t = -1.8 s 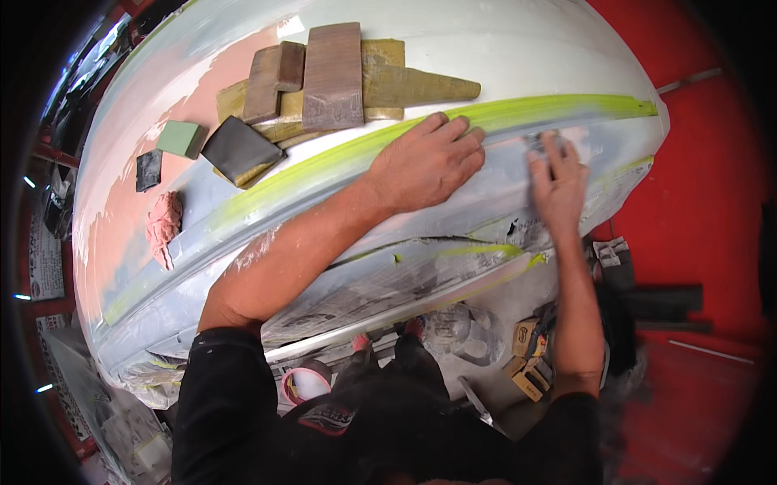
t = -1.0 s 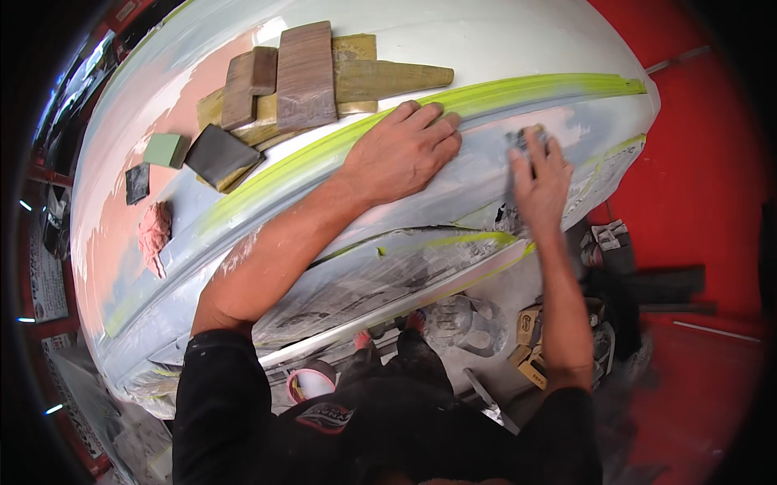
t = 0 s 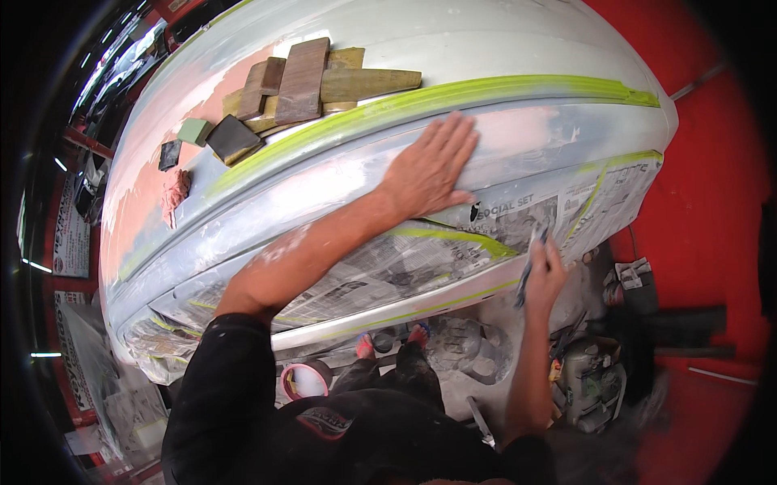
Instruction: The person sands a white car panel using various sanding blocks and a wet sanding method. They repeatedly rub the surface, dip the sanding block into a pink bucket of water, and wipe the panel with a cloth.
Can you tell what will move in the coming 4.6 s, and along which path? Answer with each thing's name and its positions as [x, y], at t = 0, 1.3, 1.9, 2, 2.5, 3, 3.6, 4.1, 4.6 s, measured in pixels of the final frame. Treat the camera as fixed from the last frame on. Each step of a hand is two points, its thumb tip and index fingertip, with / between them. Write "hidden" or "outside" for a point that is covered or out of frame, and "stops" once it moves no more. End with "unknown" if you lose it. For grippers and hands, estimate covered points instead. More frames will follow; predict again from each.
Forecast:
wooden sanding block wrapped in gray sandpaper: [532, 259] [477, 316] [504, 342] [506, 342] [467, 322] [409, 357] [389, 340] [334, 189] [464, 133]
left hand: [476, 199]/[472, 131] [288, 274]/[253, 216] [533, 200]/[522, 136] [531, 201]/[524, 139] [340, 251]/[306, 187] [240, 273]/[213, 239] [245, 281]/[219, 234] [266, 211]/[254, 175] [327, 174]/[324, 143]
right hand: [536, 245]/[546, 232] [484, 292]/[482, 279] [515, 318]/[510, 308] [518, 317]/[513, 308] [476, 297]/[467, 291] [416, 329]/[406, 335] [391, 312]/[397, 303] [338, 205]/[342, 169] [447, 145]/[462, 124]

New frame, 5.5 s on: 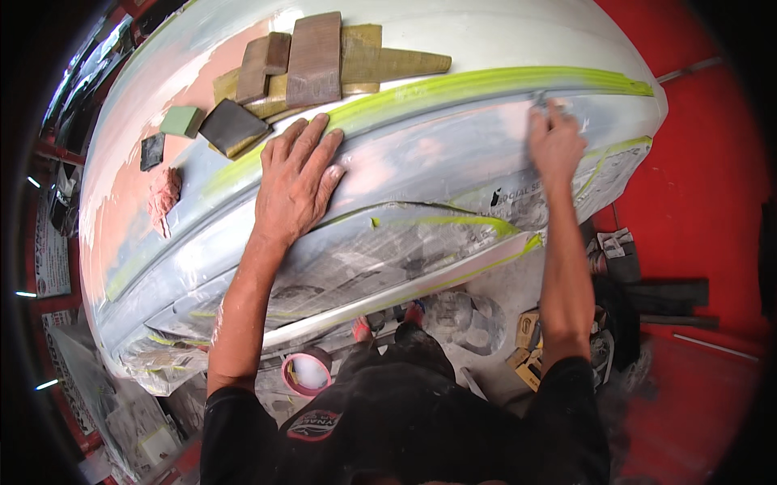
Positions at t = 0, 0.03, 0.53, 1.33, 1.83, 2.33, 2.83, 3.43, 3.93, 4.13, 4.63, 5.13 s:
wooden sanding block wrapped in gray sandpaper: [544, 110] [526, 124] [483, 128] [497, 145] [510, 138] [555, 103] [550, 102] [510, 131] [557, 113] [530, 129] [571, 137] [517, 326]
left hand: [339, 164]/[334, 129] [339, 163]/[334, 128] [334, 168]/[330, 133] [334, 169]/[327, 135] [333, 170]/[327, 136] [336, 174]/[331, 139] [338, 169]/[334, 135] [330, 172]/[325, 137] [334, 170]/[330, 135] [339, 167]/[335, 133] [364, 193]/[360, 148] [554, 160]/[550, 104]
right hand: [524, 117]/[539, 99] [512, 122]/[526, 102] [481, 131]/[499, 105] [492, 146]/[513, 121] [494, 151]/[510, 126] [539, 113]/[549, 96] [540, 110]/[553, 93] [503, 140]/[516, 121] [546, 117]/[562, 101] [518, 136]/[536, 118] [570, 133]/[578, 125] [526, 310]/[524, 301]

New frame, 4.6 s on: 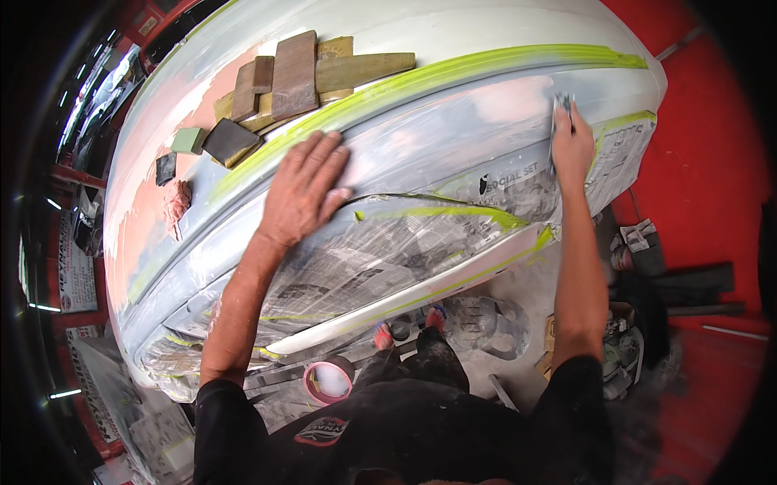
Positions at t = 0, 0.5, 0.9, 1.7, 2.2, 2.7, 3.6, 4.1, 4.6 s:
wooden sanding block wrapped in gray sandpaper: [562, 115] [530, 321] [535, 313] [461, 292] [357, 262] [339, 189] [463, 110] [492, 103] [503, 93]
left hand: [350, 188]/[343, 147] [547, 142]/[534, 84] [518, 156]/[501, 96] [240, 285]/[204, 259] [338, 233]/[351, 233] [363, 203]/[297, 150] [483, 133]/[483, 97] [509, 125]/[510, 88] [523, 113]/[525, 80]
right hand: [559, 111]/[569, 102] [538, 303]/[537, 295] [542, 293]/[540, 284] [468, 264]/[458, 256] [364, 273]/[377, 230] [335, 257]/[348, 223] [499, 281]/[503, 266] [532, 289]/[537, 276] [536, 301]/[541, 289]

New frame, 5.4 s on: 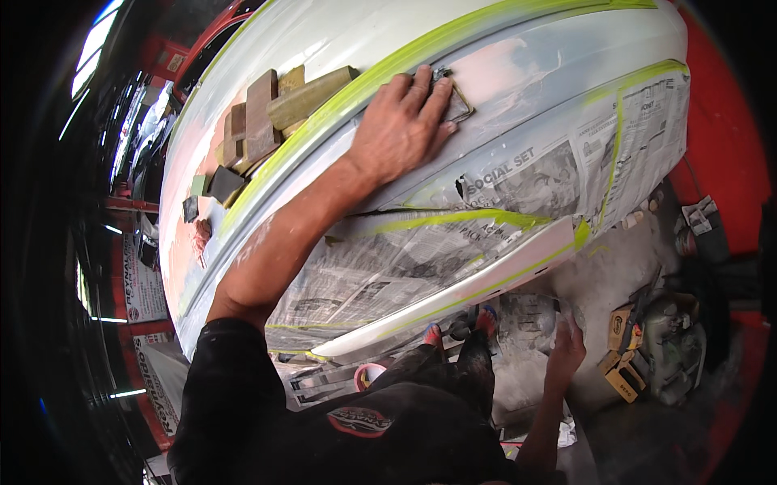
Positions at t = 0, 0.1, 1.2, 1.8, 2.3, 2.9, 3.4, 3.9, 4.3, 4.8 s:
wooden sanding block wrapped in gray sandpaper: [431, 103] [493, 68] [482, 93] [443, 99] [442, 96] [484, 132] [470, 200] [509, 226] [528, 245] [459, 300]
pink cloth: [200, 238] [200, 238] [200, 238] [200, 238] [200, 238] [200, 238] [200, 238] [200, 238] [207, 223] [207, 298]
left hand: [464, 120]/[454, 76] [518, 84]/[502, 43] [495, 115]/[497, 76] [457, 117]/[455, 70] [463, 108]/[452, 68] [501, 156]/[454, 104] [456, 216]/[402, 160] [400, 270]/[377, 226] [198, 226]/[194, 219] [172, 304]/[170, 295]
right hand: [561, 325]/[569, 311] [562, 318]/[570, 304] [560, 308]/[567, 293] [562, 324]/[568, 312] [568, 318]/[574, 305] [491, 252]/[493, 229] [537, 241]/[519, 201] [514, 189]/[505, 155] [545, 238]/[535, 217] [458, 295]/[454, 279]

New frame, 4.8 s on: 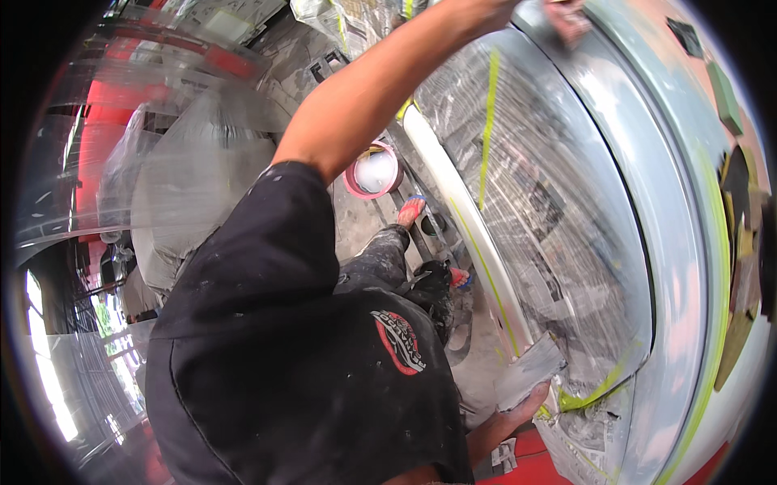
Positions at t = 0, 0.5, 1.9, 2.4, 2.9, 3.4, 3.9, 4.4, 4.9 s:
wooden sanding block wrapped in gray sandpaper: [529, 372] [485, 296] [446, 241] [445, 235] [456, 240] [463, 277] [474, 362] [600, 450] [682, 394]
pink cloth: [566, 21] [354, 160] [404, 188] [397, 189] [389, 184] [388, 128] [693, 240] [711, 360] [721, 364]
left hand: outside [371, 160]/[369, 158] [403, 184]/[400, 176] [395, 175]/[391, 171] [386, 183]/[383, 181] [369, 142]/[373, 135] [666, 315]/[681, 321] [692, 415]/[694, 420] [732, 372]/[739, 369]
right hand: [539, 387]/[545, 357] [498, 295]/[493, 284] [451, 224]/[453, 246] [449, 218]/[451, 240] [457, 223]/[462, 239] [466, 269]/[470, 267] [484, 365]/[488, 354] [605, 451]/[620, 452] [671, 391]/[688, 395]

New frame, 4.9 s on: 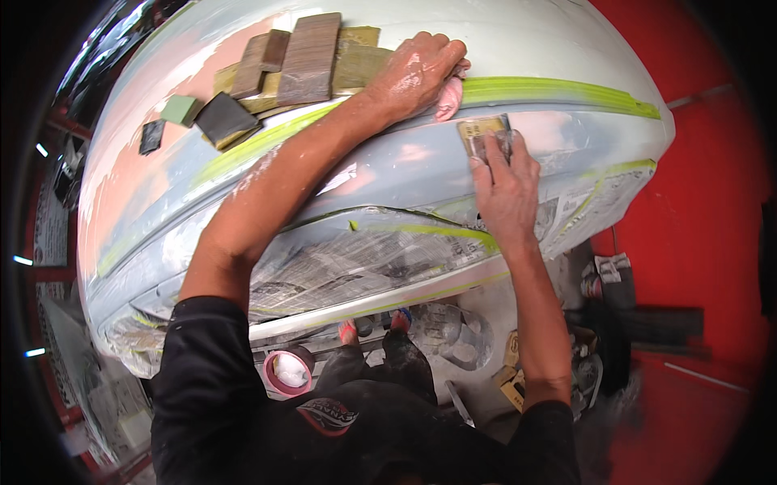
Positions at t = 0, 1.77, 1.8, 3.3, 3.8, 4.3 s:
wooden sanding block wrapped in gray sandpaper: [487, 145] [517, 139] [534, 134] [523, 139] [502, 157] [560, 141]
right hand: [479, 163]/[491, 134] [517, 149]/[529, 124] [525, 147]/[535, 122] [507, 147]/[521, 129] [487, 170]/[504, 146] [548, 145]/[565, 132]

